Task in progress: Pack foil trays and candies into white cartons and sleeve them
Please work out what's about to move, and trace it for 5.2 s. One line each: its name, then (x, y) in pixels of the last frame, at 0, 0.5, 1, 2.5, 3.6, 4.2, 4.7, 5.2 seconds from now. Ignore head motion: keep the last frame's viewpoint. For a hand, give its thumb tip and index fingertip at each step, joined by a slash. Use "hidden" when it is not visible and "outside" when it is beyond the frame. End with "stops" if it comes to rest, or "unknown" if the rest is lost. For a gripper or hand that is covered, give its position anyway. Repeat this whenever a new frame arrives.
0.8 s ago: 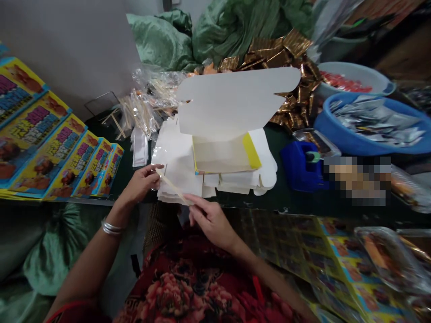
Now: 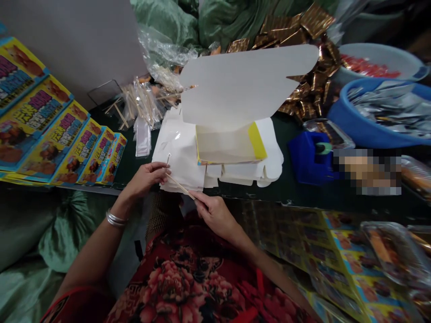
yellow and blue printed carton with white interior: (230, 144) (230, 144) (230, 144) (230, 144) (230, 144) (230, 144) (233, 144) (212, 141)
pair of wooden sticks: (182, 188) (188, 186) (182, 176) (142, 241) (149, 221) (181, 229) (215, 119) (222, 145)
small clear plastic bag: (168, 151) (176, 165) (180, 188) (136, 235) (146, 217) (181, 222) (209, 121) (219, 145)
left hand: (169, 171)/(168, 167) (171, 181)/(173, 167) (188, 195)/(183, 188) (124, 203)/(127, 204) (115, 234)/(125, 227) (183, 194)/(180, 197) (205, 121)/(207, 124) (207, 153)/(201, 157)
right hand: (196, 201)/(184, 193) (200, 199)/(190, 191) (192, 191)/(188, 178) (136, 209)/(138, 212) (148, 198)/(146, 200) (190, 197)/(189, 197) (284, 139)/(281, 125) (242, 164)/(243, 162)

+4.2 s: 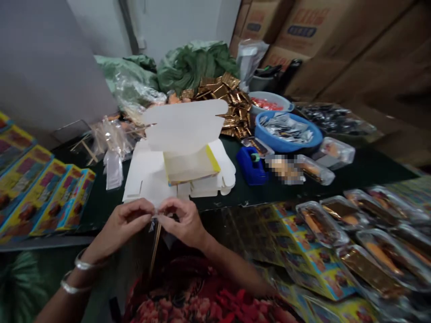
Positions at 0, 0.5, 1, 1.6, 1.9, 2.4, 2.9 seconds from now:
yellow and blue printed carton with white interior: (191, 165) (195, 162) (180, 162) (182, 164) (178, 161) (178, 162) (187, 159)
pair of wooden sticks: (156, 247) (169, 148) (189, 164) (186, 159) stops
small clear plastic bag: (156, 240) (167, 149) (186, 165) (184, 160) stops
left hand: (155, 212)/(154, 217) (162, 150)/(164, 152) (176, 173)/(172, 177) (183, 170)/(180, 168) (180, 175)/(178, 180) (183, 180)/(185, 171) (195, 186)/(199, 179)
right hand: (161, 214)/(160, 214) (223, 155)/(219, 146) (205, 178)/(206, 176) (204, 181)/(203, 172) (241, 185)/(242, 175) (278, 181)/(288, 164) (272, 178)/(278, 166)

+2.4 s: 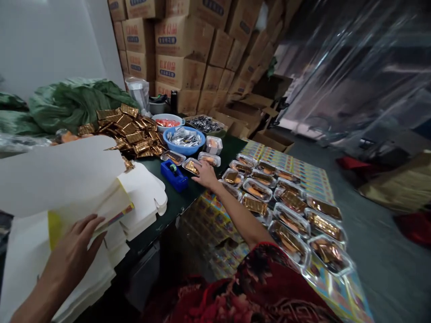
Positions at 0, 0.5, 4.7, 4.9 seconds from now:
foil tray with gold packet: (193, 167) (192, 169) (105, 210) (105, 210)
left hand: (105, 231)/(105, 218) (117, 231)/(121, 219) unknown
right hand: (194, 178)/(194, 163) (191, 178)/(190, 167) (86, 123)/(91, 126) unknown

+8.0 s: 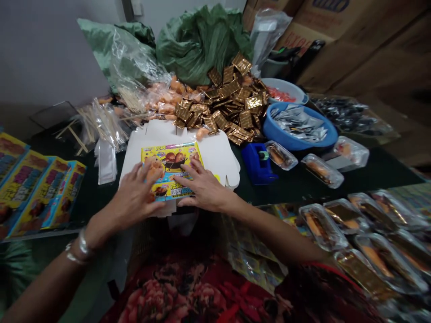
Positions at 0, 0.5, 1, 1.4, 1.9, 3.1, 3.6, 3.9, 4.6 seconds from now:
yellow and blue printed carton with white interior: (172, 170) (163, 156) (168, 149) (156, 158) (156, 164) (176, 159) (181, 157) (181, 159) (184, 162)
left hand: (159, 195)/(163, 171) (153, 158)/(159, 154) (163, 152)/(166, 135) (117, 155)/(131, 149) (122, 149)/(124, 149) (162, 160)/(165, 142) (161, 162)/(165, 142) (162, 161)/(165, 142) (164, 164)/(180, 146)
right hand: (176, 207)/(172, 180) (189, 165)/(180, 143) (175, 144)/(170, 136) (174, 157)/(170, 151) (169, 154)/(166, 153) (199, 152)/(187, 144) (206, 140)/(197, 140) (206, 140)/(201, 136) (213, 163)/(200, 146)

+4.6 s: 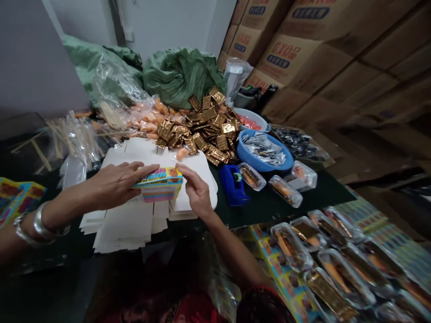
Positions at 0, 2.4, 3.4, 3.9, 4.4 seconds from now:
left hand: (138, 185)/(156, 166) (134, 185)/(146, 176) (134, 192)/(147, 177) unknown
right hand: (188, 184)/(176, 167) (239, 200)/(244, 203) (193, 186)/(197, 185) (241, 175)/(243, 182) (242, 196)/(246, 198)

